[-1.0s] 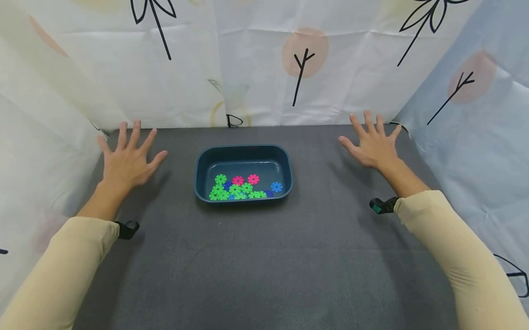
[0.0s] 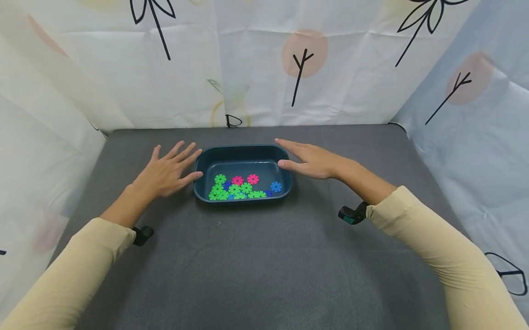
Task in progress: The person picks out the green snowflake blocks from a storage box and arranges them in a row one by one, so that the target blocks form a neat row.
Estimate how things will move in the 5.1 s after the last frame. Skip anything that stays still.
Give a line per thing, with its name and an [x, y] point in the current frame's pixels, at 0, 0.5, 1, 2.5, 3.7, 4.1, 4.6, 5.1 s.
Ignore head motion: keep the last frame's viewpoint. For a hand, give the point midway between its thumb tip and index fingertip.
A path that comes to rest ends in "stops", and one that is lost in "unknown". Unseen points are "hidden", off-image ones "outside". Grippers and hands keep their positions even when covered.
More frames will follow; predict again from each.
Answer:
green snowflake block: [260, 194] [260, 194] [260, 194] hidden [264, 188] [283, 168] [300, 163] [297, 174]
right hand: [276, 152] [263, 163] [253, 175] [240, 192] [256, 181] [279, 159] [303, 158] [299, 170]

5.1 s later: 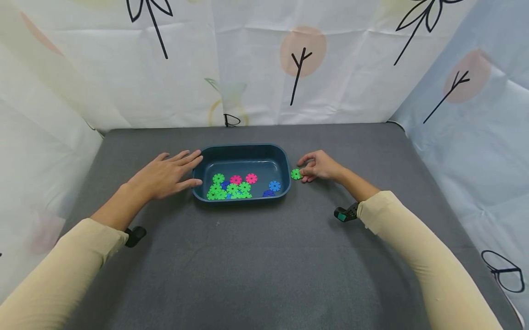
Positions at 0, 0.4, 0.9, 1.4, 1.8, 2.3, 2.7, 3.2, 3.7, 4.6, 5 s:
green snowflake block: [245, 187] [245, 187] [245, 187] [245, 187] [245, 187] [245, 187] [243, 188] hidden hidden [292, 176] [305, 169]
right hand: [298, 170] [299, 171] [300, 160] [275, 139] [251, 165] [241, 184] [239, 187] [237, 195] [250, 195] [289, 168] [308, 164]

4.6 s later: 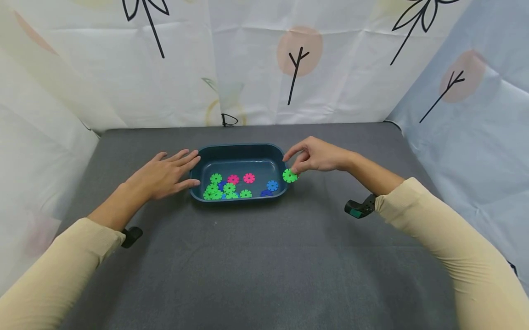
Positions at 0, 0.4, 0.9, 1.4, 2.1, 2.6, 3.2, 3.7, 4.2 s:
green snowflake block: [289, 175] [303, 169] [305, 173] stops
right hand: [287, 168] [305, 163] [308, 169] [308, 172] [296, 137] [252, 153] [239, 175] [233, 186] [235, 194]

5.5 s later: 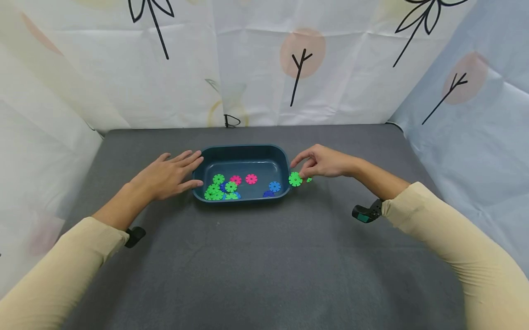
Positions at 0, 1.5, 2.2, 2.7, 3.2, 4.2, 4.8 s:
green snowflake block: [295, 179] [318, 178] stops
right hand: [295, 172] [322, 173] [300, 142] [249, 154] [226, 177] [218, 192] [225, 194]

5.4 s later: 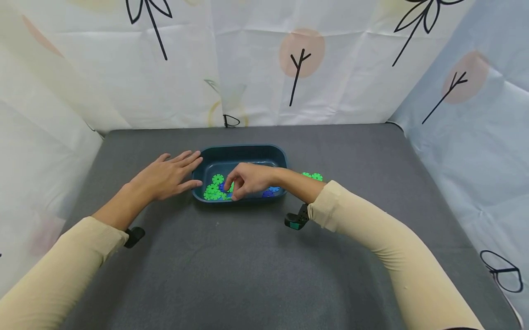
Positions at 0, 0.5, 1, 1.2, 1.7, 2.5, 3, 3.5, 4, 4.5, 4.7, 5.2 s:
green snowflake block: [231, 190] [244, 191] [286, 179] [305, 176] [329, 177] stops
green snowflake block: [230, 186] [230, 186] [230, 186] [230, 186] [230, 186] [230, 186] [230, 186] [230, 186] [230, 186] [230, 186] [226, 189] [220, 193]
right hand: [227, 195] [241, 185] [286, 173] [307, 170] [334, 173] [334, 176] [332, 171] [296, 139] [245, 160] [226, 174] [222, 177] [215, 182]

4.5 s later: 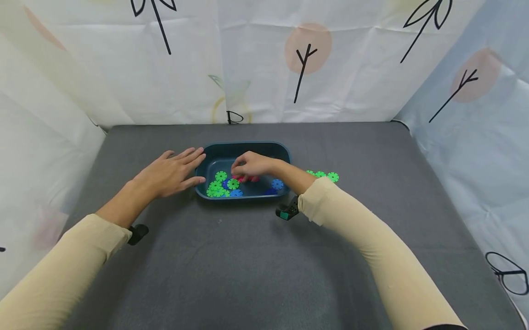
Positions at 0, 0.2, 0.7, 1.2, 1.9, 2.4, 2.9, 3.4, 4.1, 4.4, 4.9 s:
green snowflake block: [233, 184] [230, 186] [224, 191] hidden hidden hidden [239, 188] [292, 170] [340, 176] [347, 177] [345, 179]
right hand: [229, 172] [226, 174] [218, 180] [215, 188] [220, 194] [221, 191] [234, 180] [291, 161] [342, 168] [348, 171] [347, 169]

